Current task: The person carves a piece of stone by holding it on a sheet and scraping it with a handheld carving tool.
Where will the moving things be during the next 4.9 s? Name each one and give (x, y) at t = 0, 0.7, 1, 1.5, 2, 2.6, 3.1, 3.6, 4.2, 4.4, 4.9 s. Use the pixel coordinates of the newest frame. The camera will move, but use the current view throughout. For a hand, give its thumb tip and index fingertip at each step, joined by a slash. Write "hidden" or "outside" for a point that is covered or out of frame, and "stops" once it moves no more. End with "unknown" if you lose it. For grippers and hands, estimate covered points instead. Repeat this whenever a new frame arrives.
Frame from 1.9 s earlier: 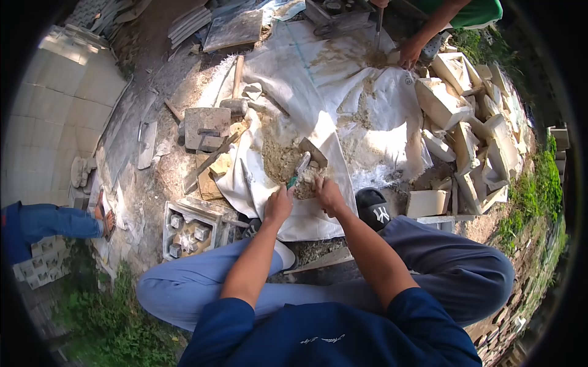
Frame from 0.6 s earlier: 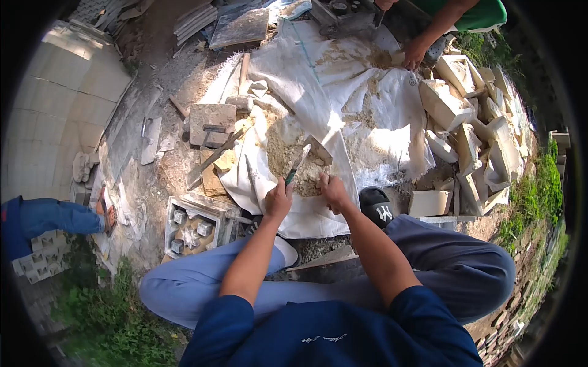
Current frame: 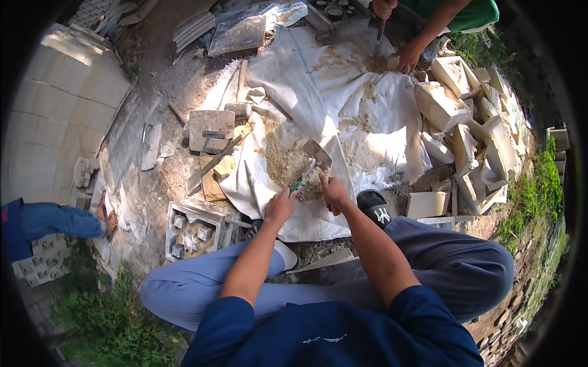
green-handled metal scraper: (301, 177) (299, 170) (303, 175) (301, 174) (301, 173) (297, 165) (295, 161) (290, 161) (298, 176) stops
wooden-handled trowel with angled blade: (319, 156) (316, 158) (316, 157) (316, 158) (317, 157) (317, 158) (317, 157) (315, 157) (315, 157) (315, 156) (322, 144)
left hand: (295, 192)/(288, 192) (293, 189)/(286, 193) (297, 190)/(289, 193) (294, 192)/(286, 192) (293, 188)/(285, 190) (291, 183)/(282, 187) (290, 178)/(283, 179) (288, 179)/(281, 183) (291, 190)/(283, 189) (292, 190)/(285, 192) (286, 200)/(288, 196)
right hand: (322, 172)/(324, 190) (317, 179)/(321, 189) (317, 176)/(322, 187) (317, 179)/(319, 188) (317, 178)/(321, 188) (318, 176)/(320, 187) (318, 177)/(322, 189) (316, 176)/(322, 193) (316, 177)/(320, 192) (317, 175)/(324, 193) (329, 170)/(336, 176)

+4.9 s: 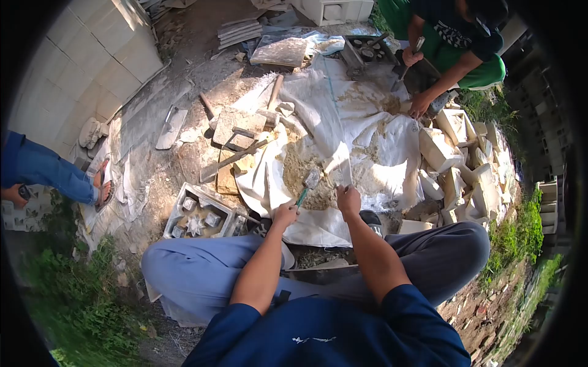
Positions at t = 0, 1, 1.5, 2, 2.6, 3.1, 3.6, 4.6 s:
green-handled metal scraper: (308, 186) (316, 192) (348, 168) (348, 159) (347, 196) (330, 191) (326, 188) (324, 176)
wooden-handled trowel with angled blade: (338, 162) (340, 173) (343, 195) (332, 168) (293, 182) (298, 183) stops
left hand: (296, 205)/(298, 203) (299, 202)/(304, 204) (351, 206)/(340, 209) (335, 198)/(322, 188) (297, 211)/(287, 207) (309, 211)/(296, 206) (311, 206)/(304, 205) (310, 206)/(302, 207)
right hand: (341, 185)/(345, 192) (318, 187)/(314, 193) (354, 173)/(348, 180) (351, 169)/(347, 176) (347, 196)/(340, 209) (329, 195)/(328, 209) (327, 190)/(327, 204) (326, 181)/(328, 194)

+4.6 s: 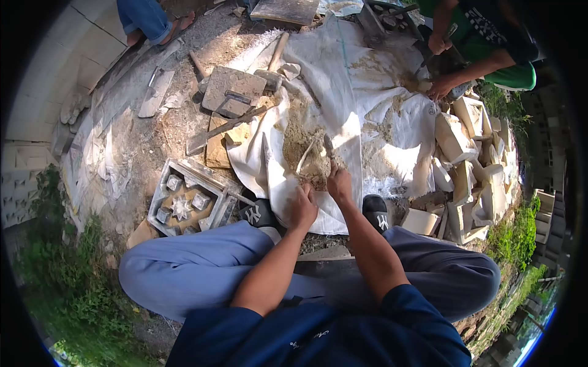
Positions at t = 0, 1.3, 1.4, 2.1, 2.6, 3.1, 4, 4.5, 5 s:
green-handled metal scraper: (331, 154) (330, 122) (328, 130) (322, 139) (317, 144) (321, 147) (321, 158) (321, 167) (318, 173)
wooden-handled trowel with angled blade: (305, 160) (292, 144) (293, 143) (293, 143) (293, 144) (294, 142) (297, 159) (296, 159) (296, 165)
left hand: (313, 189)/(304, 189) (303, 172)/(294, 173) (304, 172)/(296, 173) (303, 168)/(295, 171) (301, 169)/(292, 175) (296, 169)/(288, 172) (299, 183)/(295, 176) (297, 187)/(289, 189) (296, 192)/(289, 195)
right hand: (333, 161)/(333, 174) (334, 133)/(333, 145) (331, 140)/(332, 151) (326, 145)/(330, 156) (321, 153)/(327, 164) (325, 154)/(329, 166) (328, 163)/(332, 176) (327, 173)/(334, 185) (324, 179)/(329, 191)

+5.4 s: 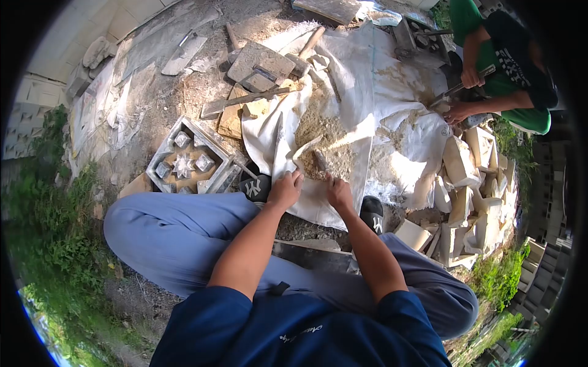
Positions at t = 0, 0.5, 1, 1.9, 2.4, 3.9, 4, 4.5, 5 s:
green-handled metal scraper: (322, 166) (327, 169) (323, 168) (318, 170) (320, 164) (316, 163) (313, 168) (308, 177) (312, 181)
right hand: (329, 173)/(332, 185) (332, 176)/(335, 188) (327, 176)/(330, 188) (324, 177)/(328, 189) (326, 174)/(327, 186) (320, 175)/(320, 184) (319, 178)/(323, 189) (319, 187)/(322, 193) (321, 189)/(326, 199)

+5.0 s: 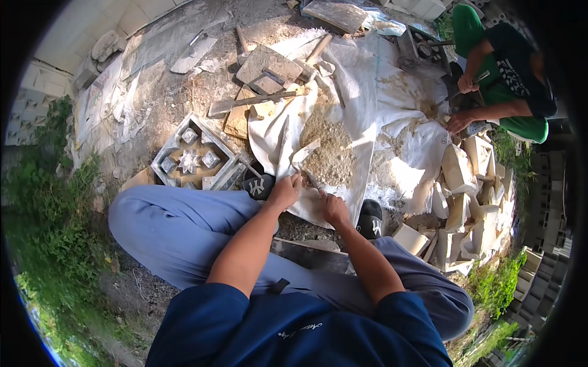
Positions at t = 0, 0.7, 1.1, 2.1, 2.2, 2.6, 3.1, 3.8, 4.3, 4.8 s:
green-handled metal scraper: (314, 183) (325, 172) (344, 165) (334, 168) (336, 168) (331, 162) (334, 163) (349, 160) (359, 155) (355, 157)
right hand: (323, 191)/(327, 201) (336, 177)/(342, 192) (349, 174)/(349, 187) (338, 177)/(339, 191) (339, 176)/(339, 190) (334, 174)/(334, 185) (337, 170)/(338, 186) (351, 171)/(347, 190) (360, 169)/(354, 185) (357, 169)/(353, 185)

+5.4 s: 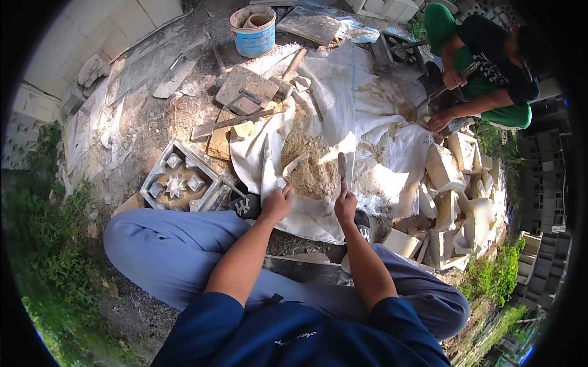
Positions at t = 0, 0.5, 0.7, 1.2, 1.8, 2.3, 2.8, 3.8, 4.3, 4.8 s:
right hand: (343, 182)/(340, 199) (347, 182)/(343, 200) (344, 186)/(341, 202) (343, 189)/(340, 205) (339, 184)/(338, 200) (340, 181)/(337, 197) (343, 181)/(339, 197) (344, 183)/(341, 201) (348, 186)/(344, 199) (353, 189)/(349, 205)

